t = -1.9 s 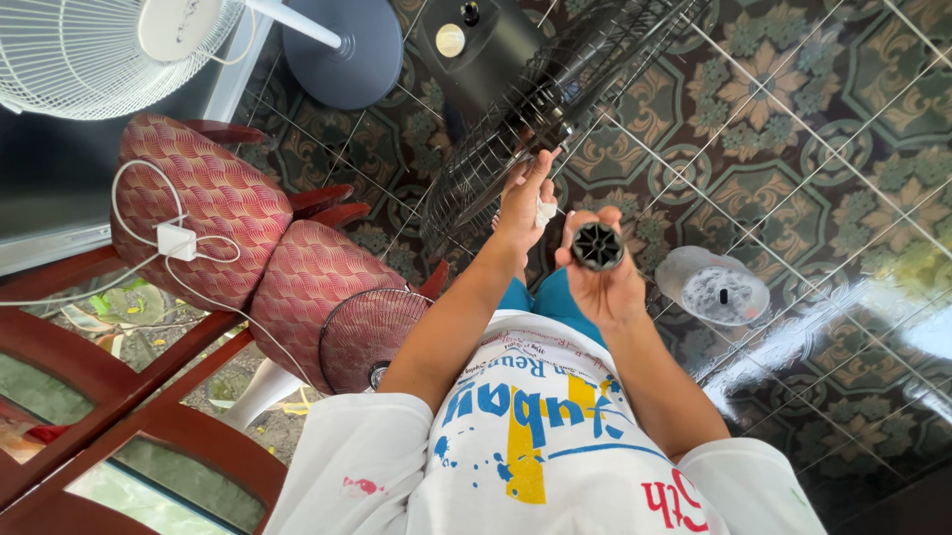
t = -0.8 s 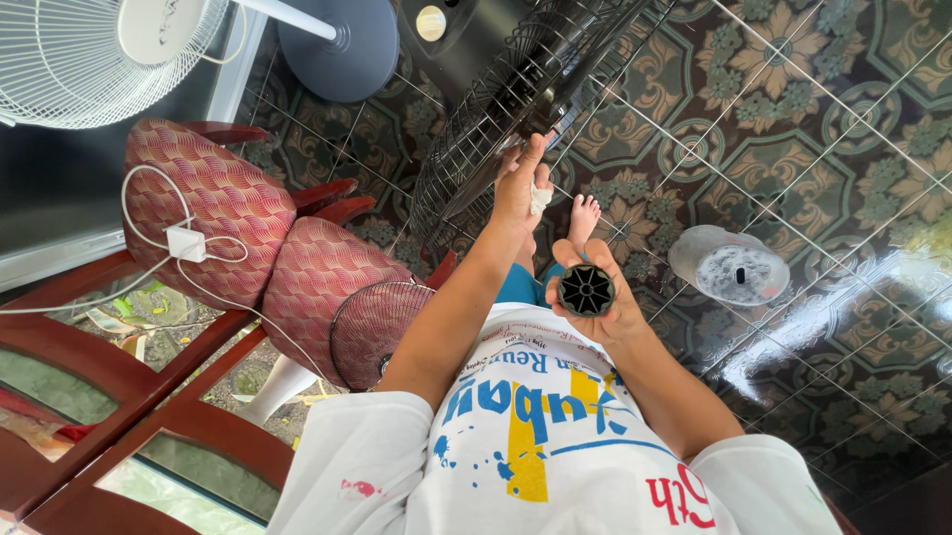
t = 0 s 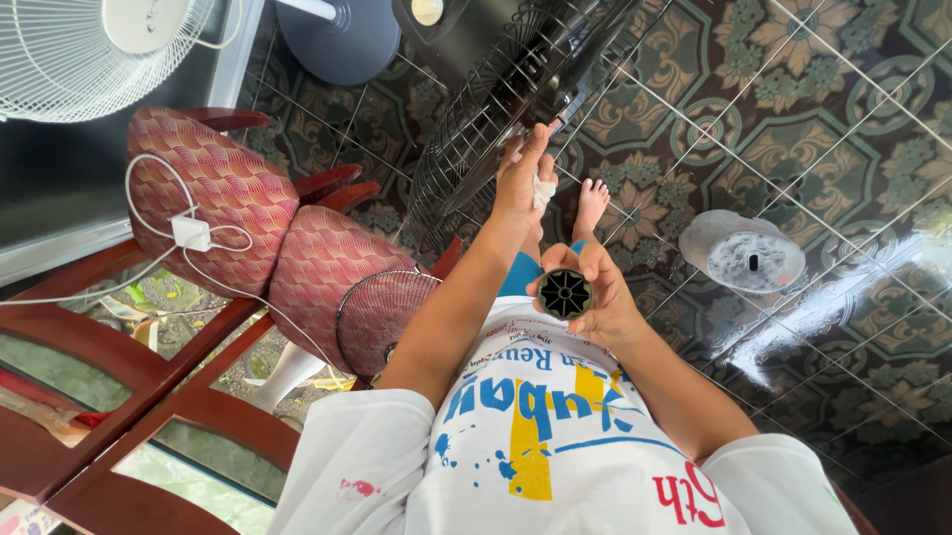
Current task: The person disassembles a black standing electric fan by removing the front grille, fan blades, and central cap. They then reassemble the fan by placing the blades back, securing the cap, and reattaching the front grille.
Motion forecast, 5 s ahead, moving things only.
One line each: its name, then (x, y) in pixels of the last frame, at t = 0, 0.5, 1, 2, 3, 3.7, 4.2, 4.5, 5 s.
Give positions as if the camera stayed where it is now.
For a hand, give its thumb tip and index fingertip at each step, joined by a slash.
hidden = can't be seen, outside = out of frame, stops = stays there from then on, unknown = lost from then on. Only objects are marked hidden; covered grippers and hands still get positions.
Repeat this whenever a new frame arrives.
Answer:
black fan blade cap: (564, 293) (558, 301) (558, 306) (549, 312) (555, 305) (548, 288) (550, 290) (552, 295) (567, 283)
right hand: (567, 328)/(586, 276) (548, 346)/(544, 274) (549, 340)/(554, 281) (556, 350)/(546, 265) (555, 346)/(555, 284) (587, 291)/(569, 279) (578, 309)/(556, 250) (575, 320)/(563, 272) (572, 317)/(590, 273)

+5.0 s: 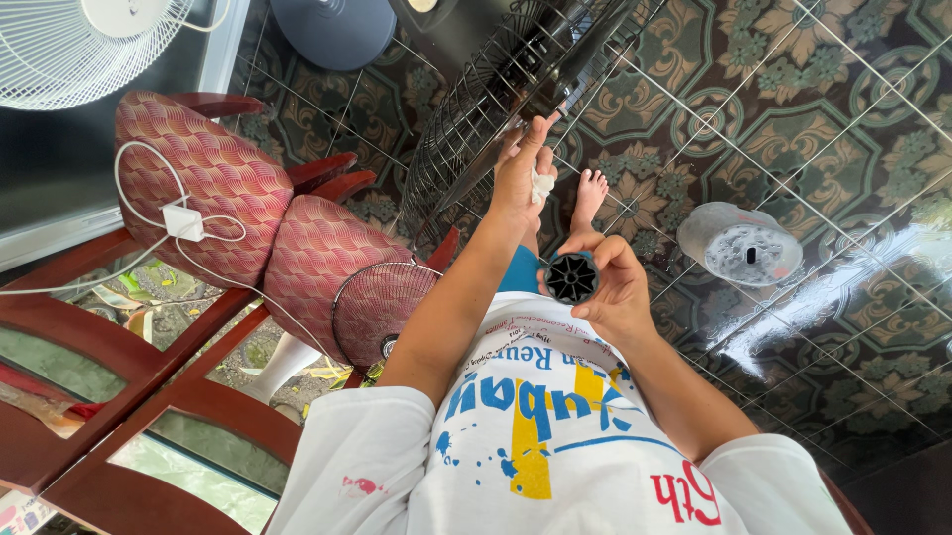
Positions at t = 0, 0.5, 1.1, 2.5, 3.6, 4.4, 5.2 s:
black fan blade cap: (571, 278) (574, 273) (591, 129) (581, 119) (584, 124) stops
crumpled white tissue: (543, 184) (544, 187) (543, 185) (557, 188) stops
left hand: (534, 125)/(550, 113) (534, 124)/(546, 112) (536, 126)/(545, 115) (558, 137)/(551, 126) (555, 127)/(561, 120) (555, 127)/(567, 121) (562, 130)/(570, 135)
right hand: (576, 313)/(595, 268) (570, 307)/(603, 266) (580, 154)/(610, 116) (578, 136)/(594, 104) (574, 141)/(596, 106) (578, 141)/(599, 108) (604, 131)/(608, 116)

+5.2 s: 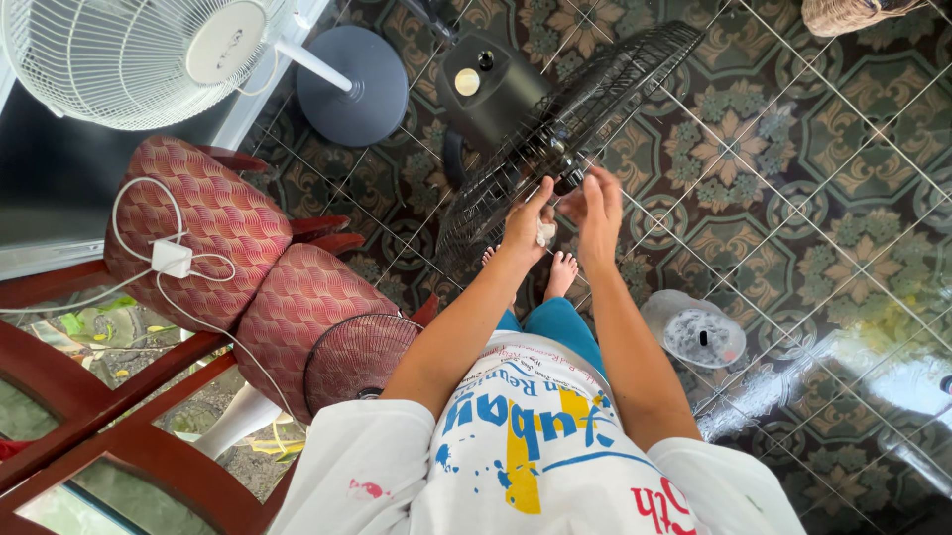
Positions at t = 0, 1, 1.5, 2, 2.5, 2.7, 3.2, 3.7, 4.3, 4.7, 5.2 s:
left hand: (547, 179)/(552, 184) (545, 183)/(542, 178) (545, 185)/(541, 175) (545, 185)/(543, 181) (547, 183)/(543, 181) (546, 184)/(542, 176) (551, 182)/(545, 174) (553, 184)/(550, 182) (550, 179)/(552, 189) (553, 180)/(551, 165) (551, 186)/(552, 192)
right hand: (585, 183)/(587, 170) (566, 186)/(586, 160) (569, 202)/(587, 168) (586, 216)/(592, 194) (593, 211)/(604, 191) (600, 197)/(602, 194) (564, 186)/(585, 170) (577, 177)/(588, 174) (581, 175)/(581, 175) (568, 183)/(587, 173) (572, 180)/(567, 196)

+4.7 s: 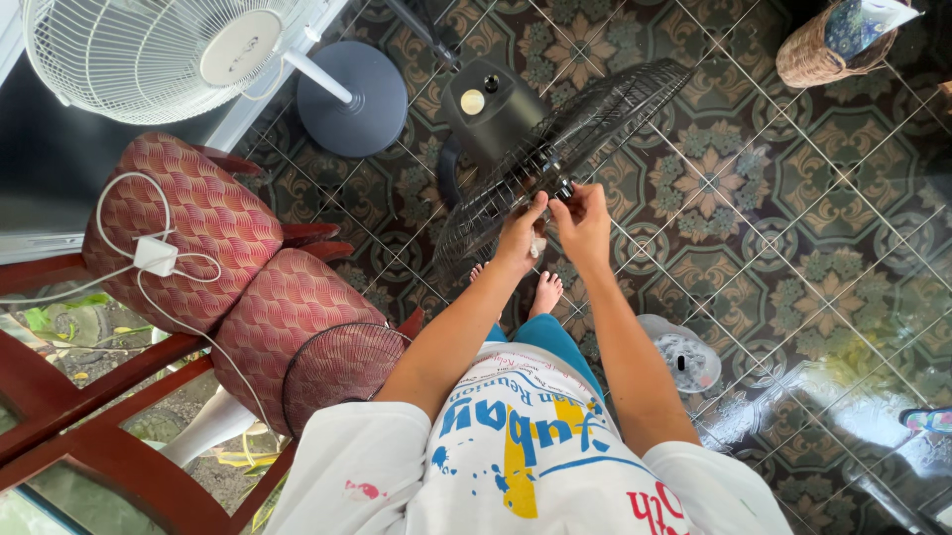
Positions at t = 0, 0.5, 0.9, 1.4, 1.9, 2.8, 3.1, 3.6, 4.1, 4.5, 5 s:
black fan blade cap: (561, 192) (559, 199) (564, 197) (564, 198) (558, 198) (564, 195) (554, 195) (547, 170) (569, 157) (548, 131) (548, 131)
crumpled white tissue: (537, 245) (533, 250) (540, 250) (545, 250) (539, 249) (545, 247) (533, 242) (527, 217) (540, 204) (538, 200) (486, 294)
left hand: (540, 198)/(536, 183) (537, 203)/(537, 210) (542, 207)/(541, 196) (549, 205)/(542, 186) (545, 206)/(541, 185) (545, 205)/(542, 190) (542, 196)/(541, 201) (532, 168)/(539, 178) (553, 159)/(548, 152) (548, 148)/(547, 154) (461, 271)/(463, 261)
right hand: (554, 201)/(572, 192) (558, 198)/(552, 214) (548, 209)/(578, 229) (557, 214)/(586, 207) (566, 196)/(566, 222) (554, 214)/(574, 230) (554, 202)/(562, 220) (547, 178)/(577, 199) (548, 189)/(554, 197) (594, 180)/(594, 184) (529, 241)/(531, 244)

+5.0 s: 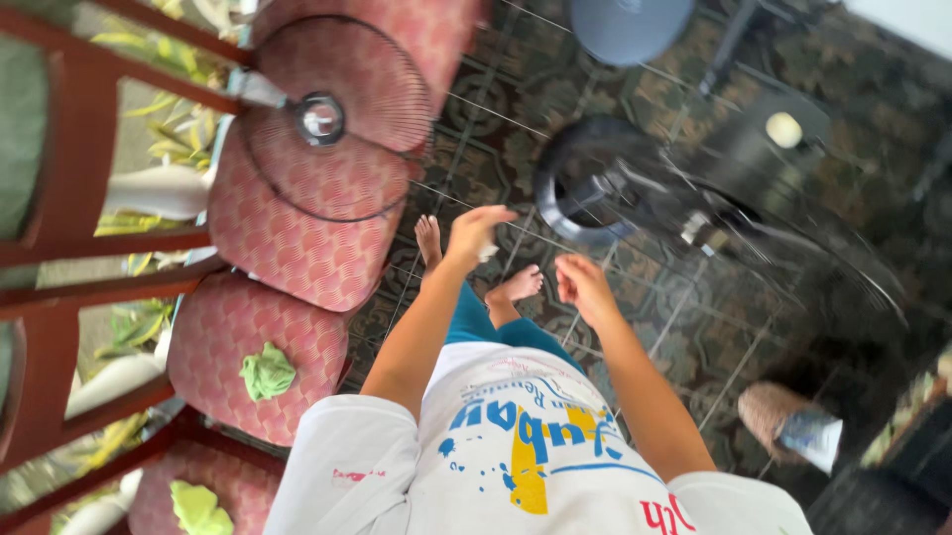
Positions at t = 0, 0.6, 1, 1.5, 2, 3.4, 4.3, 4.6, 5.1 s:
black wire front fan grille: (332, 119) (332, 119) (332, 119) (331, 129) (293, 117) (327, 113) (392, 132) (399, 139) (389, 138)
crumpled white tissue: (486, 251) (334, 242) (288, 255) (269, 209) (313, 167) hidden (309, 138) (337, 157) (328, 139)
left hand: (496, 215)/(503, 211) (323, 221)/(318, 215) (271, 230)/(278, 231) (249, 204)/(260, 199) (259, 114)/(308, 114) (235, 105)/(309, 87) (327, 128)/(376, 127) (340, 130)/(378, 131) (331, 123)/(372, 124)
right hand: (565, 263)/(560, 265) (427, 179)/(434, 175) (417, 130)/(403, 154) (442, 137)/(430, 163) (309, 207)/(317, 216) (364, 171)/(369, 169) (319, 143)/(309, 139) (355, 163)/(351, 167) (343, 136)/(341, 142)

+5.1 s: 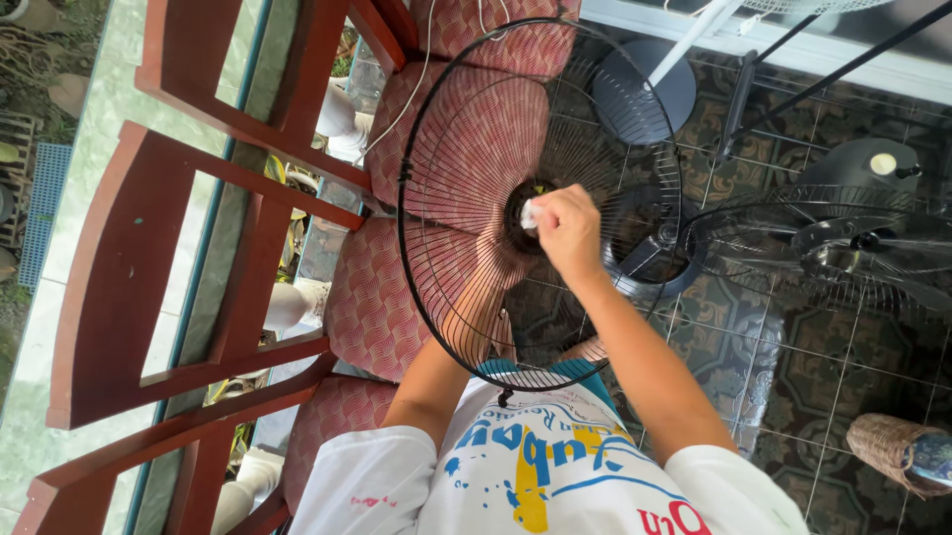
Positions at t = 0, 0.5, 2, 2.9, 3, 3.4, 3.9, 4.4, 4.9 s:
black wire front fan grille: (538, 208) (526, 207) (574, 197) (557, 183) (556, 180) (556, 169) (558, 196) (611, 211) (761, 319)
crumpled white tissue: (531, 214) (526, 226) (619, 225) (683, 261) (683, 255) (708, 251) (732, 265) (821, 267) (887, 314)
left hand: (500, 202)/(533, 198) (489, 204)/(522, 195) (523, 202)/(520, 164) (386, 181)/(410, 185) (382, 180)/(406, 183) (377, 169)/(397, 172) (403, 205)/(423, 196) (484, 251)/(505, 253) (613, 247)/(613, 227)
right hand: (544, 209)/(546, 214) (537, 221)/(543, 229) (615, 232)/(565, 186) (708, 266)/(687, 237) (725, 254)/(681, 243) (717, 227)/(682, 234) (728, 237)/(704, 241) (805, 232)/(789, 220) (847, 283)/(841, 275)

